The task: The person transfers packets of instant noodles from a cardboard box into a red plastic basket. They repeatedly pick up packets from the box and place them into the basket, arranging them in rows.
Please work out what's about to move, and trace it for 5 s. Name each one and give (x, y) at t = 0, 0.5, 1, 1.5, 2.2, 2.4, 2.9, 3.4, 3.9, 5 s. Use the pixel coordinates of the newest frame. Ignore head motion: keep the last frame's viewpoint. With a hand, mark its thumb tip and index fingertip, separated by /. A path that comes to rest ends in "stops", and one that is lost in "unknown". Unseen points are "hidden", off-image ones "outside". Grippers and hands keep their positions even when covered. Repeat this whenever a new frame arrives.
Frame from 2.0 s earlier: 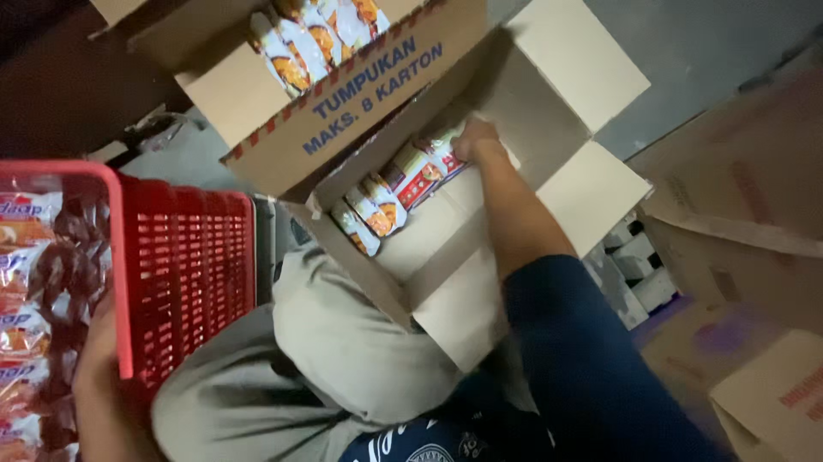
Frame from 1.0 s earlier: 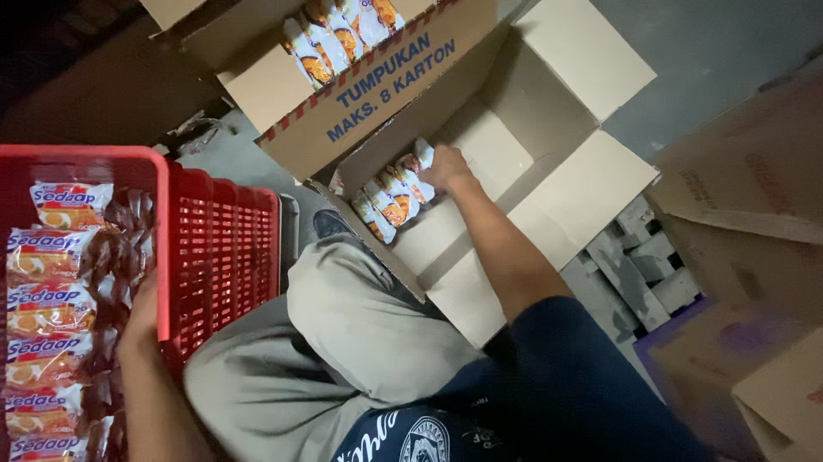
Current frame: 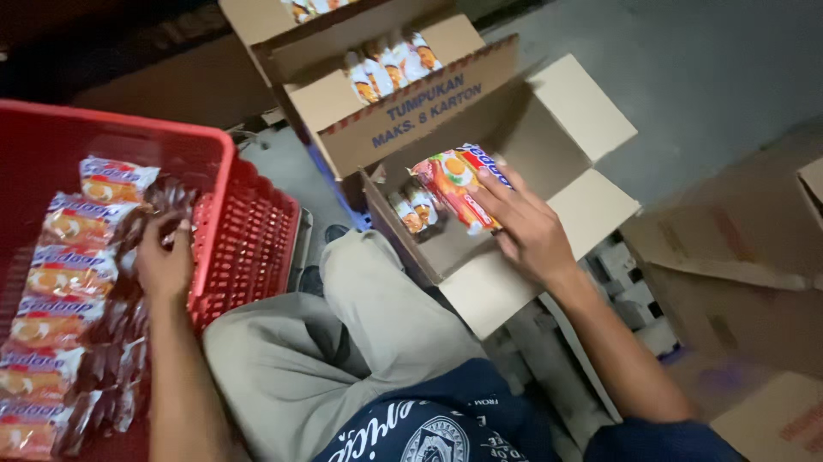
Sedaap instant noodle packet: (465, 186) (223, 224) (107, 234) (85, 174) (100, 181) (81, 175) (77, 177) (73, 177) (85, 177) (85, 177)
left hand: (184, 228)/(180, 218) (147, 227)/(181, 202) (85, 222)/(94, 223) (88, 161)/(72, 170) (159, 192)/(66, 168) (95, 180)/(54, 169) (93, 176)/(41, 166) (94, 184)/(59, 157) (177, 203)/(102, 168) (202, 235)/(201, 205)
right hand: (517, 226)/(475, 197) (256, 250)/(227, 242) (126, 303)/(95, 316) (180, 248)/(161, 246) (169, 244)/(154, 249) (175, 249)/(155, 252) (180, 255)/(160, 252) (190, 260)/(164, 259) (190, 265)/(160, 253) (460, 182)/(476, 174)

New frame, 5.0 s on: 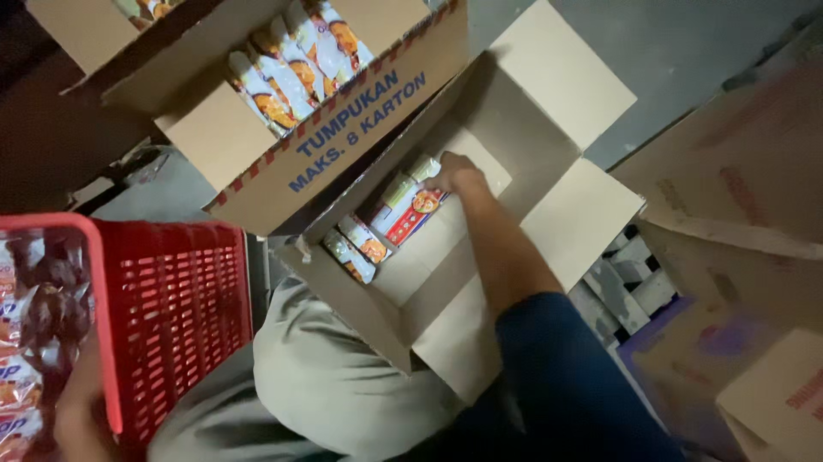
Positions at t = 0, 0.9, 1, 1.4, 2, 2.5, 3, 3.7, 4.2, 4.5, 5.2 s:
Sedaap instant noodle packet: (422, 193) (445, 181) (458, 174) (230, 230) (88, 418) (76, 268) (22, 280) (176, 285) outside stops
Sedaap instant noodle packet: (397, 217) (397, 217) (397, 217) hidden hidden hidden hidden hidden hidden hidden (409, 245)
left hand: (127, 336)/(117, 294) (51, 359)/(20, 341) (53, 364)/(28, 338) (37, 452)/(34, 414) outside (106, 309)/outside (20, 315)/outside (166, 290)/(120, 297) (230, 361)/(218, 338) (125, 420)/(126, 389) outside/(158, 417)
right hand: (424, 200)/(442, 179) (448, 213)/(461, 186) (470, 216)/(475, 189) outside outside (222, 397)/(182, 417) (212, 406)/(174, 419) (311, 385)/(299, 377) outside (364, 434)/(348, 409) (406, 261)/(437, 242)

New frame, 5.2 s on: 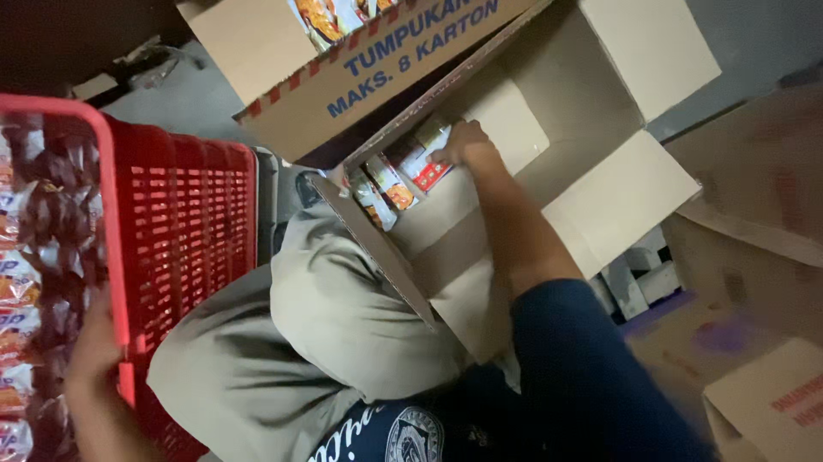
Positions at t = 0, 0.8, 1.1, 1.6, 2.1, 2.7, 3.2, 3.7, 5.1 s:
Sedaap instant noodle packet: (426, 157) (476, 150) (324, 199) (41, 365) (104, 317) (78, 170) (15, 220) (0, 239) (5, 405)
Sedaap instant noodle packet: (390, 182) (390, 182) hidden hidden hidden hidden hidden hidden (430, 188)
left hand: (174, 326)/(153, 274) (75, 296)/(56, 271) (63, 367)/(17, 348) outside (40, 393)/(69, 311) (110, 164)/(52, 175) outside (40, 213)/outside (182, 280)/(161, 240)
right hand: (422, 168)/(457, 156) (488, 185)/(489, 154) (331, 319)/(330, 312) outside (158, 420)/(103, 437) (307, 325)/(290, 309) (208, 317)/(187, 299) (187, 336)/(163, 316) (442, 196)/(471, 194)

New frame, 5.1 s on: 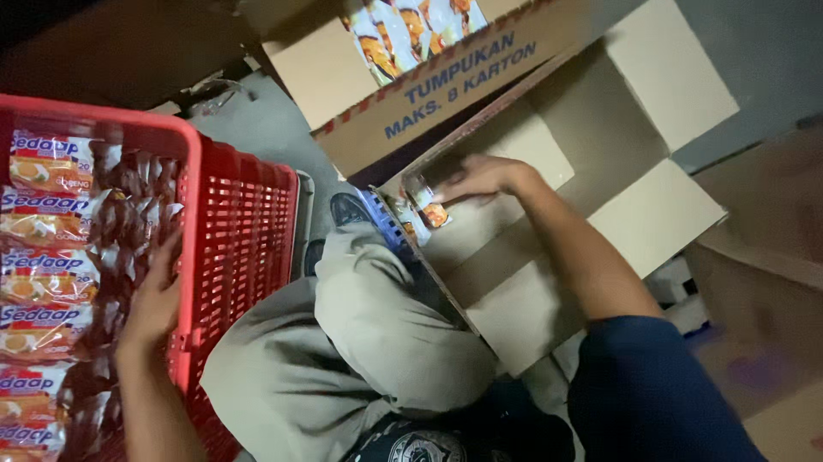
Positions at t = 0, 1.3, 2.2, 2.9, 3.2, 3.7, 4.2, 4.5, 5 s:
Sedaap instant noodle packet: (427, 201) (452, 220) (83, 308) (64, 300) (52, 300) (61, 300) (169, 152) (157, 181) outside
left hand: (198, 267)/(183, 233) (148, 302)/(145, 277) (17, 355)/(70, 353) (13, 301)/outside outside (46, 292)/outside (215, 172)/(136, 142) (199, 201)/(132, 165) (110, 287)/(59, 260)
right hand: (435, 205)/(463, 207) (475, 299)/(462, 254) (96, 422)/(58, 440) (136, 364)/(98, 345) (144, 359)/(103, 338) (155, 356)/(115, 337) (266, 345)/(260, 307) (248, 362)/(238, 334) (375, 274)/(368, 244)

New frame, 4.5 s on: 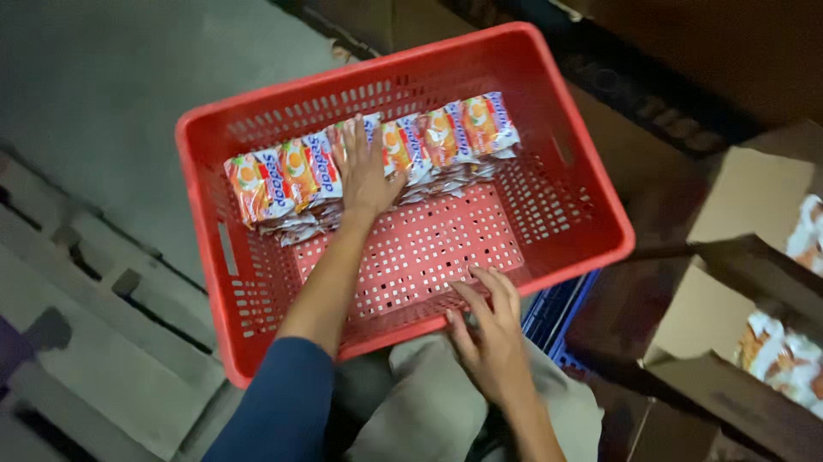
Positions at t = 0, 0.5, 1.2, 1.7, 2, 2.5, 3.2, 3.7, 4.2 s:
Sedaap instant noodle packet: (356, 149) (153, 202) stops
Sedaap instant noodle packet: hidden hidden (542, 262) (535, 269) (601, 280) (631, 290) (223, 252) (155, 176) (155, 159)
left hand: (405, 177)/(378, 128) (312, 208)/(281, 169) (340, 208)/(321, 192) (354, 211)/(349, 195) (342, 208)/(321, 198) (354, 222)/(346, 186) (286, 219)/(277, 192) (229, 160)/(185, 158) (218, 143)/(171, 134)
right hand: (451, 318)/(454, 291) (605, 291)/(610, 264) (538, 255)/(554, 271) (513, 273)/(530, 276) (586, 292)/(582, 271) (562, 294)/(560, 285) (301, 307)/(285, 307) (329, 235)/(310, 234) (317, 225)/(303, 225)

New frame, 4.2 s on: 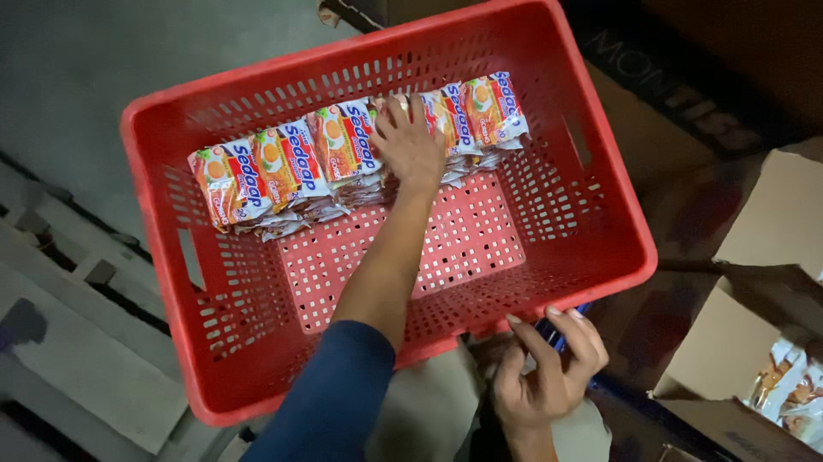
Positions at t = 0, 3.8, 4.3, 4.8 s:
Sedaap instant noodle packet: (401, 131) (526, 309) hidden hidden
left hand: (440, 135)/(411, 102) outside outside outside

